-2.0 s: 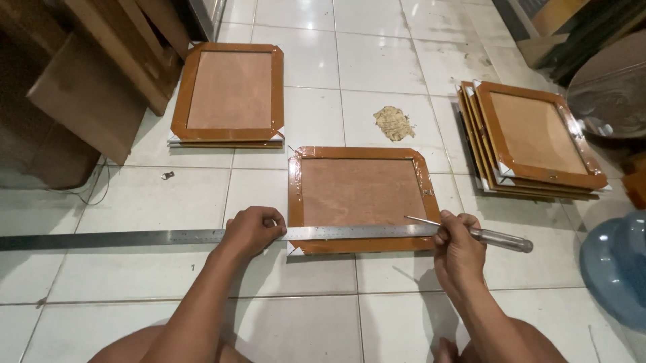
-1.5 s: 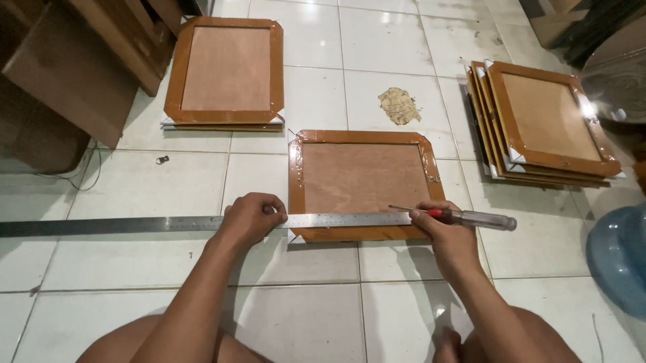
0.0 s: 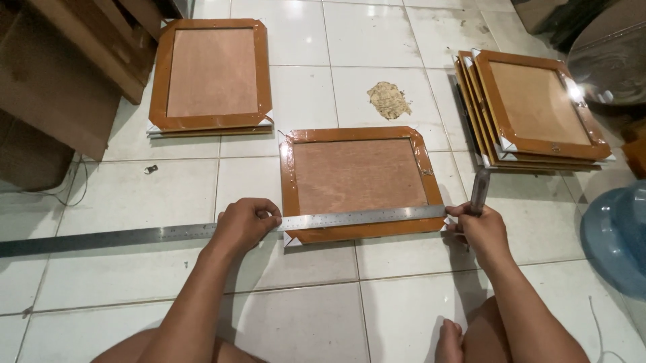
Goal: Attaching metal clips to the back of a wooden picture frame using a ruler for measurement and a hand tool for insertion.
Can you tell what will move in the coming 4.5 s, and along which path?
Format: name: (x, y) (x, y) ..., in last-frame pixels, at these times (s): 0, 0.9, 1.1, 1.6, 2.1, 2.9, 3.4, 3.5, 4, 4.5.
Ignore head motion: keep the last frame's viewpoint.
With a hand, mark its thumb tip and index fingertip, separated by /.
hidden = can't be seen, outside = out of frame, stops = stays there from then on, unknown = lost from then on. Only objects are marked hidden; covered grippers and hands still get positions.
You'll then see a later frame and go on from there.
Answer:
screwdriver with clear and red handle: (477, 200) (476, 201) (475, 202) (473, 201) (469, 201) (474, 201) (473, 200) (473, 201) (472, 200) (504, 206)
right hand: (459, 225)/(449, 214) (459, 227)/(447, 213) (459, 226)/(446, 212) (458, 226)/(446, 211) (457, 229)/(446, 213) (460, 229)/(451, 212) (462, 226)/(451, 208) (462, 226)/(451, 209) (461, 226)/(449, 209) (493, 186)/(462, 192)

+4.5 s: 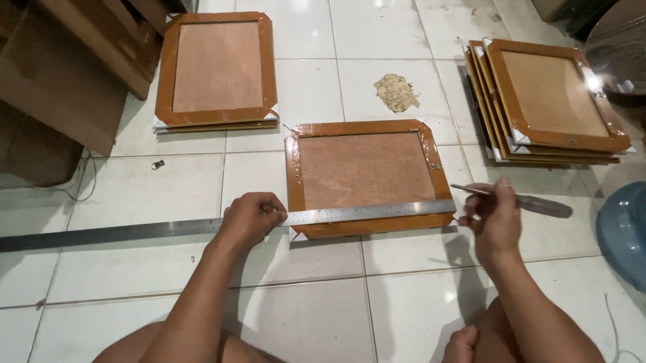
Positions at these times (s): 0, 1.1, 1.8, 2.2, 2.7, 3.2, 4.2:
screwdriver with clear and red handle: (515, 201) (435, 210) (432, 210) (444, 204) (447, 202) (448, 202) (436, 205)
right hand: (504, 180)/(471, 187) (393, 213)/(394, 211) (388, 215)/(393, 210) (399, 208)/(405, 203) (401, 207)/(405, 202) (405, 204)/(409, 201) (391, 206)/(395, 202)

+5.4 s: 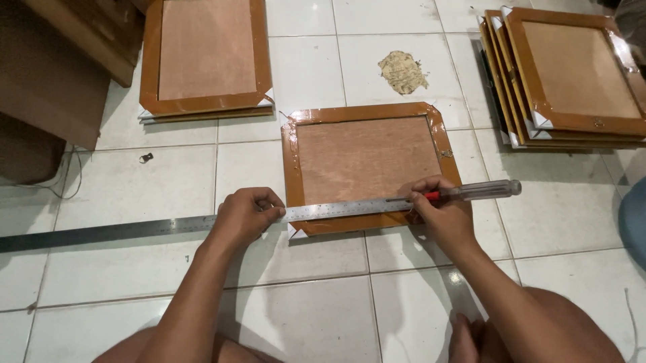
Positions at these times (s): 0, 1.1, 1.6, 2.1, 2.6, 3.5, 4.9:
screwdriver with clear and red handle: (456, 193) (461, 193) (541, 181) (530, 184) (530, 185) (467, 192) (458, 195)
right hand: (406, 196)/(408, 189) (413, 196)/(415, 189) (494, 170)/(497, 169) (490, 172)/(490, 172) (487, 173)/(503, 185) (412, 193)/(416, 184) (403, 196)/(402, 187)

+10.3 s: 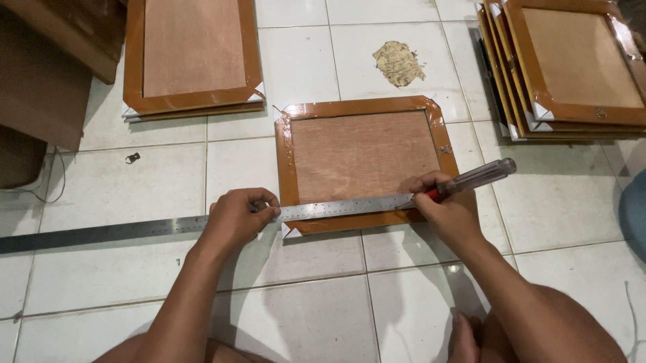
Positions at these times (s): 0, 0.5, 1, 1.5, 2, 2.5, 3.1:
screwdriver with clear and red handle: (457, 185) (459, 184) (451, 193) (439, 200) (437, 201) (435, 203) (474, 167)
right hand: (411, 195)/(406, 189) (418, 194)/(411, 189) (402, 202)/(397, 196) (394, 206)/(387, 201) (396, 206)/(390, 204) (393, 208)/(388, 207) (437, 183)/(435, 178)

